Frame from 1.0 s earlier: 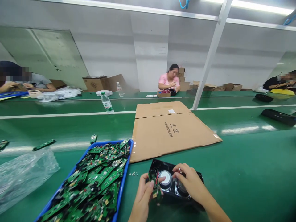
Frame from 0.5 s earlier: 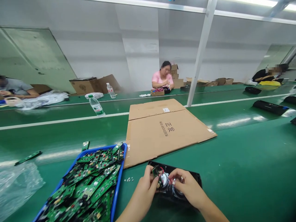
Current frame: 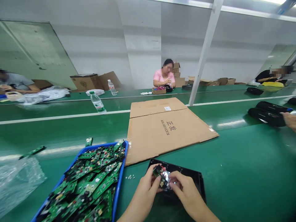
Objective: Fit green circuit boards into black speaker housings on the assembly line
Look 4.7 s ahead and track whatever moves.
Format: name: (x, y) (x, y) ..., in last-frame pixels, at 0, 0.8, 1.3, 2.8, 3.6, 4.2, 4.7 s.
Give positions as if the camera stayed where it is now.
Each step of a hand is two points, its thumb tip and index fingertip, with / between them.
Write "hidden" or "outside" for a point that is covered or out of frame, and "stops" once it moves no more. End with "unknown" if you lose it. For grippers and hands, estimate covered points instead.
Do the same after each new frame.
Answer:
green circuit board: (160, 176) (155, 179) (163, 183) (164, 184) (157, 177) (165, 182) (168, 182)
left hand: (164, 175)/(161, 166) (159, 176)/(157, 173) (163, 180)/(165, 174) (163, 184)/(171, 187) (158, 174)/(160, 164) (165, 181)/(167, 177) (164, 183)/(171, 178)
right hand: (170, 182)/(167, 185) (171, 180)/(166, 187) (172, 179)/(171, 188) (171, 182)/(163, 183) (175, 180)/(171, 186) (171, 182)/(167, 192) unknown

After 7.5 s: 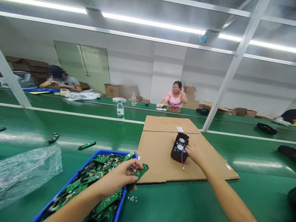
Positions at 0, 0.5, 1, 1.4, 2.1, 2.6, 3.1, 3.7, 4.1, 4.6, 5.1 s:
black speaker housing: (180, 148) (204, 204) outside outside outside outside outside outside outside outside outside
green circuit board: (139, 175) (154, 188) (150, 189) (148, 189) (158, 210) (155, 202) (156, 210) (154, 216) (153, 219) outside outside
left hand: (140, 178)/(142, 170) (155, 184)/(157, 176) (149, 183)/(150, 181) (152, 181)/(150, 179) (166, 204)/(167, 206) (161, 202)/(156, 198) (158, 211)/(163, 190) unknown
right hand: (186, 152)/(186, 151) (191, 212)/(193, 209) outside (162, 206)/(157, 207) (166, 201)/(165, 205) (169, 199)/(161, 195) (165, 214)/outside outside outside outside outside

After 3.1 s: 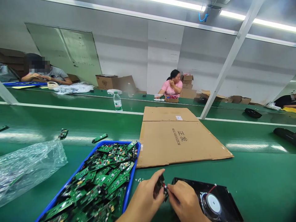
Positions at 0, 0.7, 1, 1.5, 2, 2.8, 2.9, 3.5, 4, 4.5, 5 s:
black speaker housing: (206, 201) (206, 201) (206, 201) (201, 201) (202, 200) (188, 201) (185, 197) stops
green circuit board: (161, 187) (160, 191) (160, 194) (184, 217) (194, 200) (172, 186) (172, 185) (174, 189) (175, 191) (178, 192) (178, 193)
right hand: (171, 189)/(167, 197) (170, 196)/(166, 196) (169, 198)/(168, 207) (225, 201)/(220, 204) (214, 212)/(201, 206) (179, 191)/(177, 194) (180, 191)/(177, 194) (180, 192)/(177, 196) (183, 195)/(181, 201) (184, 191)/(179, 190) (183, 196)/(177, 197)

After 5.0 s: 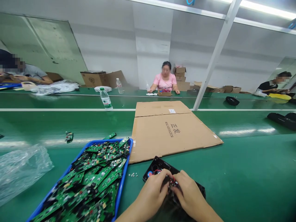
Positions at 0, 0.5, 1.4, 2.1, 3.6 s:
green circuit board: (169, 183) (158, 174) (160, 176) (169, 183) (161, 177)
left hand: (166, 183)/(173, 183) (157, 173)/(161, 168) (162, 172)/(164, 169) (168, 181)/(172, 175) (157, 178)/(163, 174)
right hand: (175, 185)/(169, 186) (190, 189)/(182, 185) (173, 185)/(172, 186) (175, 182)/(175, 189) (177, 215)/(171, 170)

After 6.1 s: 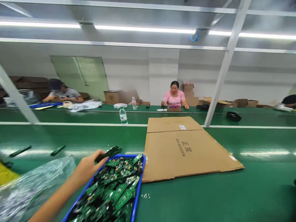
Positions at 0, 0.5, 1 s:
green circuit board: (109, 154) (96, 204) (177, 214)
left hand: (108, 157)/(105, 158) (101, 199)/(100, 199) (179, 211)/(168, 212)

